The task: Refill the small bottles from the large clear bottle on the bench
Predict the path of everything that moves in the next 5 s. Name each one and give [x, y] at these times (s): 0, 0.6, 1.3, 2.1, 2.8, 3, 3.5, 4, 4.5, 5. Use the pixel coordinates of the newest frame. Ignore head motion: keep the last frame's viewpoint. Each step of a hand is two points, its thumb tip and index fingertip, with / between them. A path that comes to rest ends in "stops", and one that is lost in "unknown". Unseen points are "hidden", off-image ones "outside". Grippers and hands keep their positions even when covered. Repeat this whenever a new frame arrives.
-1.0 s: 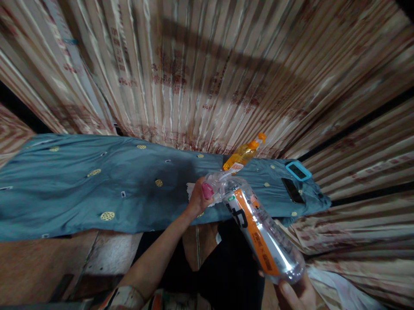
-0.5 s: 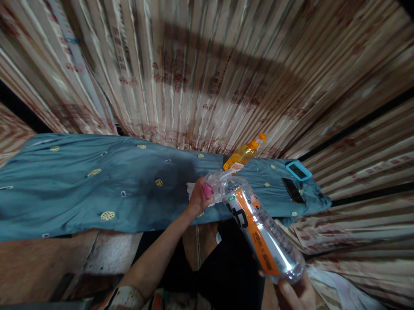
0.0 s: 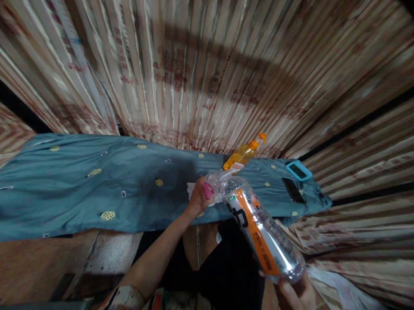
left hand: [211, 197]/[209, 180] [211, 197]/[209, 180] [212, 197]/[210, 180] [217, 194]/[207, 169] [218, 191]/[213, 173] stops

